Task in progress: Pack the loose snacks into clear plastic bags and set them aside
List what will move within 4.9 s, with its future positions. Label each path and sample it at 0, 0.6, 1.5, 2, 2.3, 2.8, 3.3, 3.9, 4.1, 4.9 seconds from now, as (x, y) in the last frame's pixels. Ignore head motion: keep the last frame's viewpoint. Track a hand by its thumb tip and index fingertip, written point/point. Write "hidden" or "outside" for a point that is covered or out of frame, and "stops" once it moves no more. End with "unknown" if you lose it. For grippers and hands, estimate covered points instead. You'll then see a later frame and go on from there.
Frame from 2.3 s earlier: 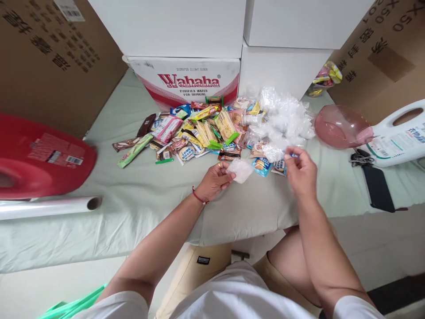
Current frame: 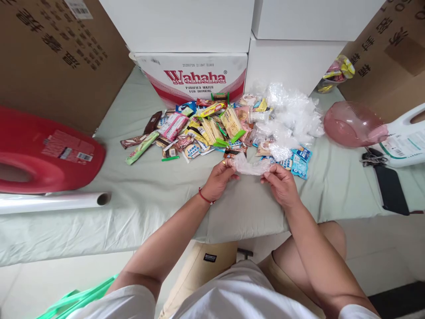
clear plastic wrap sheet: (251, 166) (247, 172) (253, 176) (254, 180) (255, 176) (256, 178) (248, 184) (237, 194) (224, 217) (240, 180)
left hand: (239, 167)/(233, 168) (242, 167)/(235, 171) (239, 169)/(234, 169) (240, 170)/(236, 171) (238, 165)/(232, 168) (238, 166)/(237, 176) (209, 174)/(201, 179) (185, 175)/(181, 182) (187, 177)/(183, 184) (208, 185)/(204, 179)
right hand: (264, 174)/(267, 177) (258, 183)/(262, 180) (275, 171)/(276, 176) (267, 167)/(266, 170) (274, 165)/(273, 173) (275, 169)/(271, 175) (283, 170)/(285, 176) (280, 221)/(273, 226) (284, 270)/(274, 273) (261, 138)/(265, 135)

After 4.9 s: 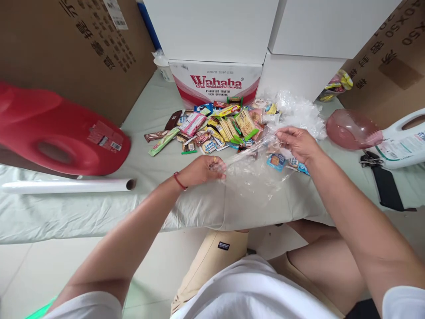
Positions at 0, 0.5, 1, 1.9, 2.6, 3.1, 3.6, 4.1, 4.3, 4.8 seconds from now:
clear plastic wrap sheet: (256, 170) (245, 188) (261, 214) (253, 195) (230, 195) (236, 182) (226, 194) (234, 202) (227, 205) (227, 206)
left hand: (227, 174)/(223, 169) (212, 208)/(210, 216) (246, 186)/(240, 184) (229, 182)/(223, 177) (190, 192)/(186, 189) (191, 190)/(200, 180) (192, 189)/(185, 166) (217, 211)/(224, 218) (213, 242)/(220, 251) (210, 270)/(211, 260)
right hand: (276, 134)/(277, 133) (285, 201)/(281, 202) (293, 209)/(289, 215) (292, 187)/(283, 189) (284, 194)/(279, 200) (247, 158)/(253, 163) (235, 188)/(228, 178) (235, 187)/(234, 176) (233, 196)/(233, 189) (231, 188)/(241, 182)

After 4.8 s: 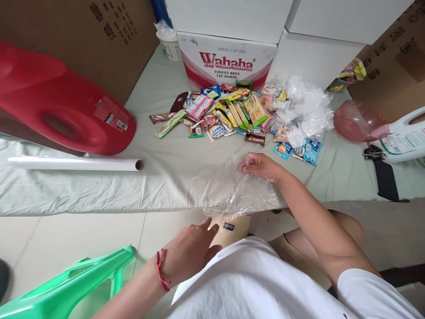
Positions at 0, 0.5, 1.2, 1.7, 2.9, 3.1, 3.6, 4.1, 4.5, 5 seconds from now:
clear plastic wrap sheet: (236, 189) (248, 176) (247, 175) (249, 177) (252, 177) (251, 180) (254, 182) (246, 178) stops
green-edged biscuit packet: (240, 114) (240, 114) (240, 114) (240, 114) (240, 114) (240, 114) (240, 114) (240, 114) (252, 116) (254, 171)
left hand: (218, 245)/(219, 237) (237, 167)/(235, 155) (236, 163)/(231, 152) (234, 163)/(232, 153) (235, 165)/(234, 153) (235, 164)/(233, 153) (232, 162)/(230, 150) (229, 165)/(230, 153) stops
right hand: (241, 171)/(249, 167) (264, 149)/(266, 144) (273, 209)/(266, 186) (274, 195)/(274, 196) (274, 199)/(275, 196) (275, 216)/(273, 211) (271, 160)/(271, 160) (250, 119)/(256, 117) (256, 121)/(260, 119) (254, 171)/(255, 159)

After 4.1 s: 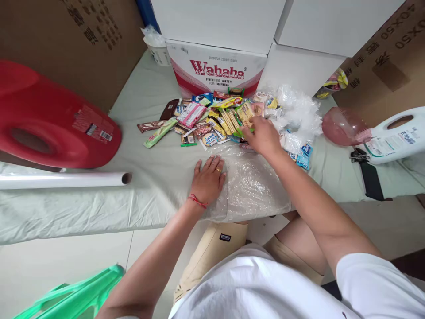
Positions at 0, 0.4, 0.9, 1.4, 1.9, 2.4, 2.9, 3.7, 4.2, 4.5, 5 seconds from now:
clear plastic wrap sheet: (247, 184) (247, 184) (247, 184) (247, 184) (247, 184) (247, 184) (247, 184) (252, 189) (249, 171) (240, 168) (238, 170)
green-edged biscuit packet: (232, 122) (246, 125) (250, 179) (248, 183) (251, 179) (259, 167) (243, 173) stops
left hand: (224, 173)/(225, 161) (224, 173)/(225, 162) (222, 172)/(227, 162) (223, 172)/(226, 161) (224, 172)/(226, 161) (224, 173)/(227, 161) (224, 172)/(225, 162) (218, 217)/(222, 218) (215, 165)/(212, 166) (212, 159)/(208, 150) (223, 170)/(213, 151)
right hand: (244, 128)/(249, 125) (250, 129)/(254, 127) (250, 180)/(250, 166) (251, 190)/(242, 174) (252, 187)/(245, 171) (258, 177)/(252, 161) (244, 182)/(238, 164) (283, 209)/(275, 208) (275, 156)/(273, 158) (244, 145)/(242, 142) (249, 170)/(244, 172)

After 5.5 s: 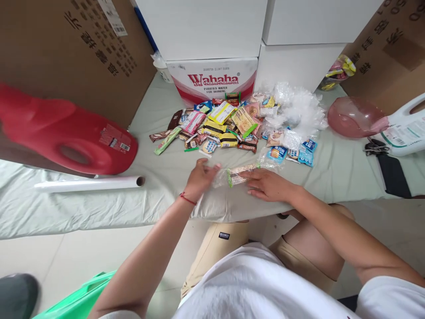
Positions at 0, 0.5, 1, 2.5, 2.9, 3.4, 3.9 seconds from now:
clear plastic wrap sheet: (242, 174) (255, 169) (253, 172) (243, 172) (247, 167) (298, 141) (346, 117)
green-edged biscuit packet: (243, 175) (248, 170) (250, 172) (243, 172) (247, 167) (297, 142) (346, 117)
right hand: (249, 191)/(245, 186) (258, 183)/(249, 174) (264, 166)/(268, 169) (245, 177)/(234, 171) (256, 164)/(247, 166) unknown

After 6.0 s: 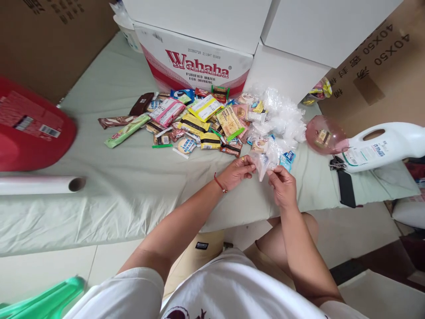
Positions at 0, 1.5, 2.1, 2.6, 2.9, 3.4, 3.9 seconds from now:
clear plastic wrap sheet: (263, 164) (248, 172) (255, 169) (275, 177) (254, 190) (220, 237) (214, 226)
left hand: (257, 168)/(252, 166) (246, 152)/(247, 139) (244, 151)/(256, 152) (251, 171)/(245, 167) (233, 183)/(218, 182) outside (220, 199)/(215, 198)

